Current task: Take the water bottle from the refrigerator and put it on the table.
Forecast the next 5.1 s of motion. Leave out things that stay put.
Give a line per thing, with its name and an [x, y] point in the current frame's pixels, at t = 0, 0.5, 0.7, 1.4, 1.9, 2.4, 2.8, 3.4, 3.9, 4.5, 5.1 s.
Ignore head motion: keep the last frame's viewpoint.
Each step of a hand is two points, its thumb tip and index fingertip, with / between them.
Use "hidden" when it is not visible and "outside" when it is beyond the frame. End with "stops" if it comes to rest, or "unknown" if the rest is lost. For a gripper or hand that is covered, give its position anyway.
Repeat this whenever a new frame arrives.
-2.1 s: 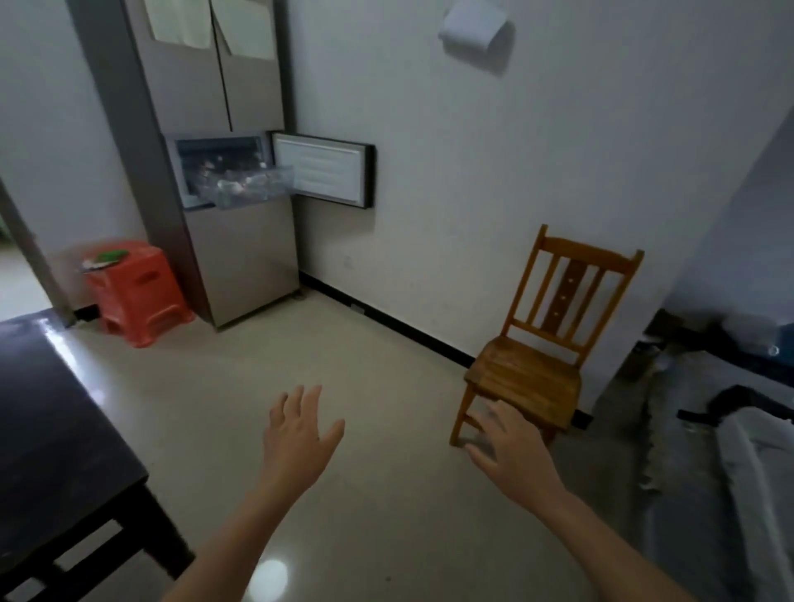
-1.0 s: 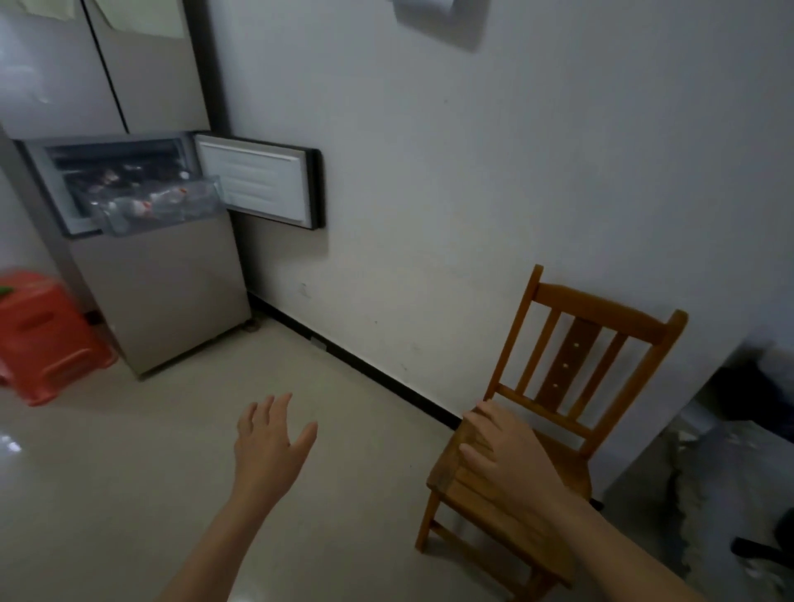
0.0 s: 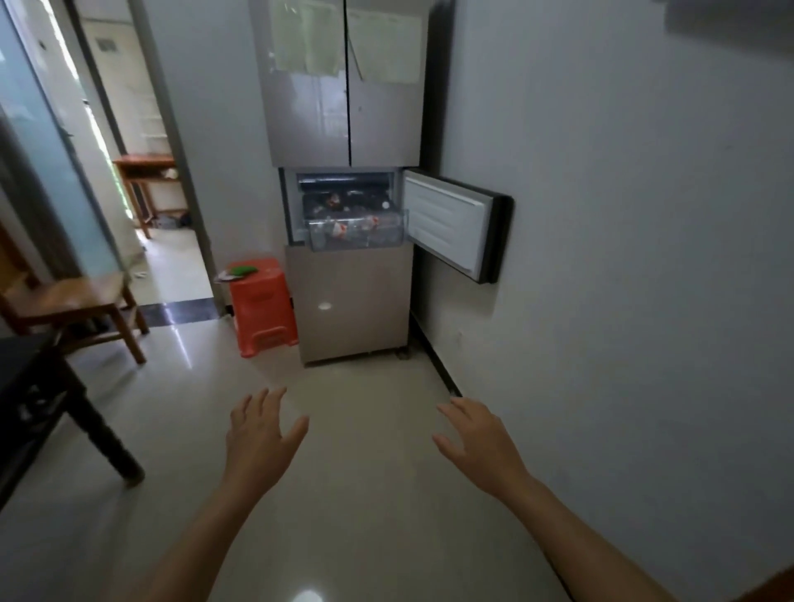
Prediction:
clear water bottle with red and white label: hidden hidden hidden hidden [375, 210] [375, 210] [375, 210] [375, 210] [368, 215] [362, 198] [368, 192]
left hand: [301, 417]/[277, 387] [330, 320]/[312, 302] [348, 295]/[331, 280] [326, 244]/[310, 251] [313, 233]/[304, 236] [324, 211]/[317, 219] [330, 214]/[326, 219] [322, 213]/[317, 221] [322, 213]/[320, 222] stops
right hand: [435, 439]/[443, 429] [416, 322]/[421, 307] [423, 293]/[425, 285] [379, 250]/[379, 241] [361, 233]/[363, 226] [362, 209]/[363, 205] [362, 211]/[362, 212] [363, 223]/[357, 223] [364, 225]/[360, 228] [359, 208]/[362, 202] [362, 202]/[375, 196]

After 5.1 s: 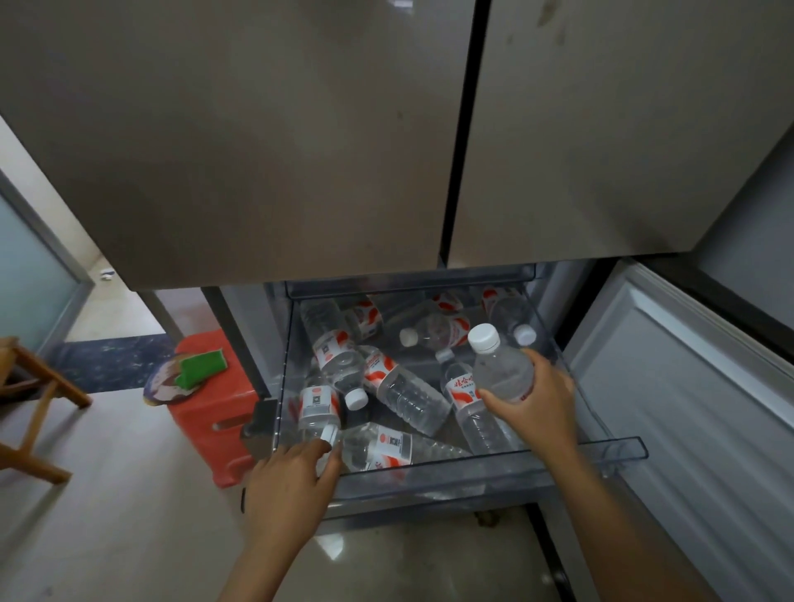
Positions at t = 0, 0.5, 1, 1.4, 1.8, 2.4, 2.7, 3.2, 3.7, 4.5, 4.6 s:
clear water bottle with red and white label: [506, 379] [491, 386] [487, 385] [490, 390] [489, 393] [517, 383] [516, 357] [452, 349] [218, 436] [306, 578] outside
clear water bottle with red and white label: [334, 350] [334, 350] [334, 349] [346, 369] [344, 367] [326, 371] [339, 358] [281, 389] [67, 517] outside outside
left hand: [338, 452]/[332, 475] [326, 383]/[367, 345] [329, 376]/[371, 350] [331, 434]/[368, 373] [354, 385]/[342, 325] [327, 355]/[286, 316] [323, 333]/[293, 305] [226, 329]/[245, 334] outside outside outside
right hand: [472, 394]/[514, 350] [461, 403]/[494, 362] [459, 405]/[491, 364] [459, 404]/[492, 366] [460, 404]/[493, 354] [480, 385]/[513, 342] [484, 342]/[524, 295] [419, 302]/[445, 265] [221, 373]/[237, 315] [204, 550]/[201, 476] outside/[171, 530]

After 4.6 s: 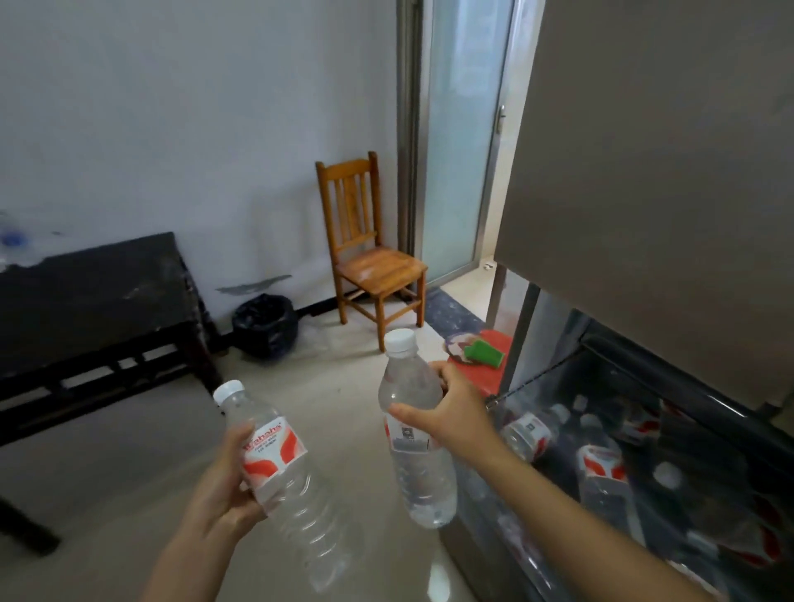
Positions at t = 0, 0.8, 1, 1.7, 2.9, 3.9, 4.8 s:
clear water bottle with red and white label: [417, 431] outside outside outside outside outside outside
clear water bottle with red and white label: [288, 482] outside hidden hidden hidden outside outside
left hand: [265, 416]/[280, 429] outside unknown
right hand: [386, 406]/[412, 370] outside outside outside outside outside outside

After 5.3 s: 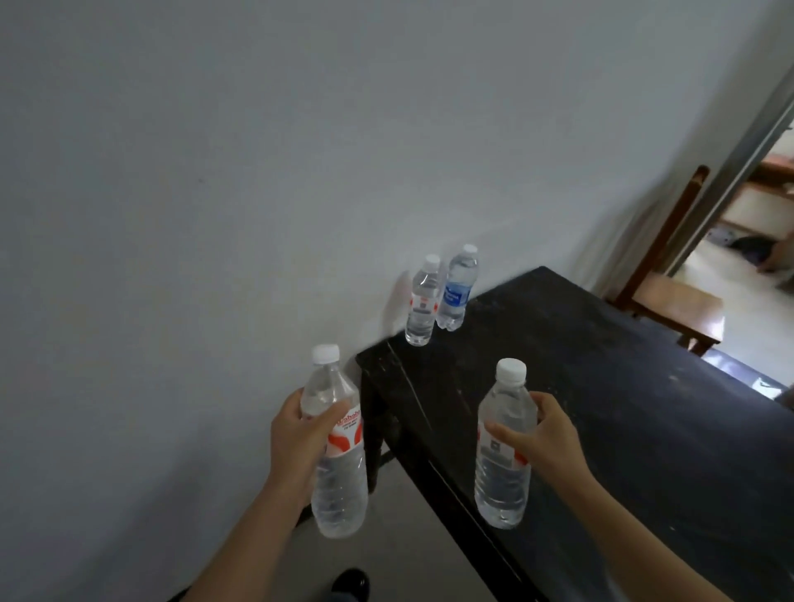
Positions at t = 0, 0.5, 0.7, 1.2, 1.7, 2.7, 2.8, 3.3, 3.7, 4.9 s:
clear water bottle with red and white label: [505, 444] [521, 415] [557, 436] [619, 418] [601, 346] [528, 263] [524, 265] stops
clear water bottle with red and white label: [335, 442] [409, 358] [443, 364] [509, 332] [516, 270] [493, 268] stops
left hand: [349, 400]/[332, 391] [430, 332]/[420, 319] [465, 344]/[459, 328] [532, 324]/[515, 300] [531, 267]/[509, 240] [509, 257]/[492, 255] [506, 265]/[490, 254] [507, 270]/[491, 247] [518, 267]/[486, 241] [505, 294]/[515, 260]
right hand: [485, 424]/[516, 396] [505, 391]/[544, 375] [540, 409]/[584, 399] [608, 388]/[651, 385] [591, 321]/[629, 319] [524, 251]/[542, 243] [521, 254]/[539, 246] [514, 256]/[536, 247] [557, 292]/[579, 287] [617, 342]/[641, 308]

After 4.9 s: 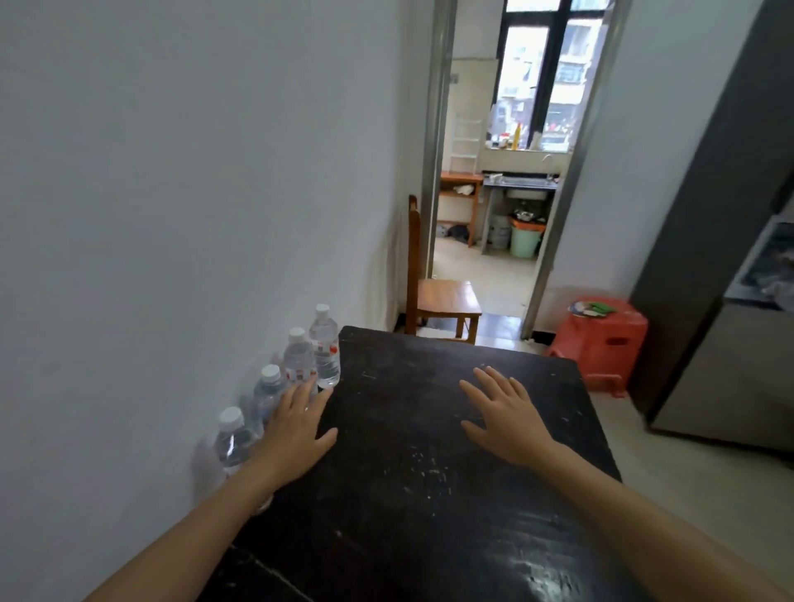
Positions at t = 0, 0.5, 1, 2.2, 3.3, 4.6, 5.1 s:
left hand: [336, 421]/[326, 375] [441, 444]/[438, 388] outside unknown
right hand: [456, 414]/[455, 370] outside/[714, 598] unknown

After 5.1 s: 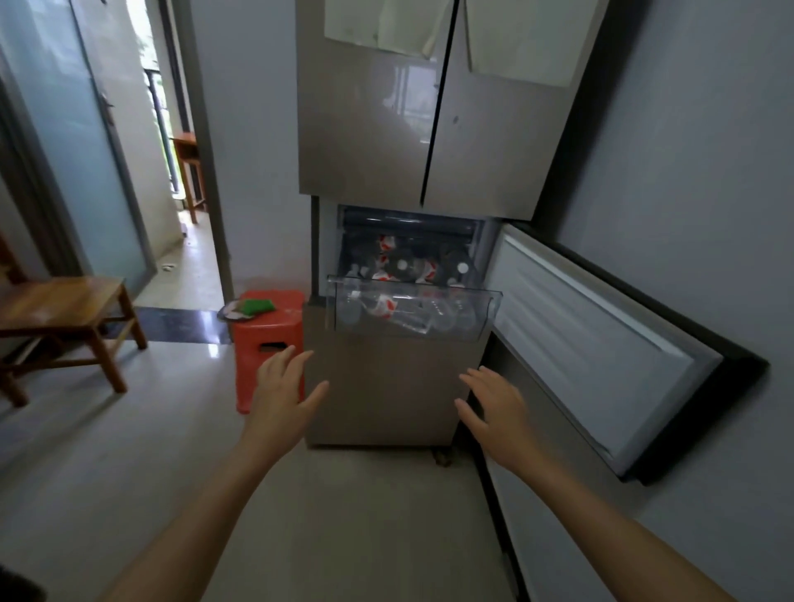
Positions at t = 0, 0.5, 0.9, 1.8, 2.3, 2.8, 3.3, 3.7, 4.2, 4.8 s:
clear water bottle with red and white label: hidden [391, 284] [391, 284] [391, 284] [391, 284] [386, 291] [388, 279] [410, 277] stops
left hand: [326, 384]/[309, 358] [335, 356]/[321, 341] [354, 315]/[342, 302] [369, 281]/[359, 290] [361, 280]/[353, 288] [362, 278]/[355, 288] [361, 277]/[355, 287] [376, 281]/[364, 273] [364, 287]/[353, 275] [361, 292]/[347, 281]
right hand: [453, 395]/[458, 371] [437, 353]/[441, 336] [425, 304]/[427, 292] [425, 274]/[428, 281] [391, 277]/[394, 270] [374, 293]/[375, 268] [377, 280]/[376, 252] [397, 276]/[411, 249] [398, 276]/[413, 248] [400, 274]/[419, 250]

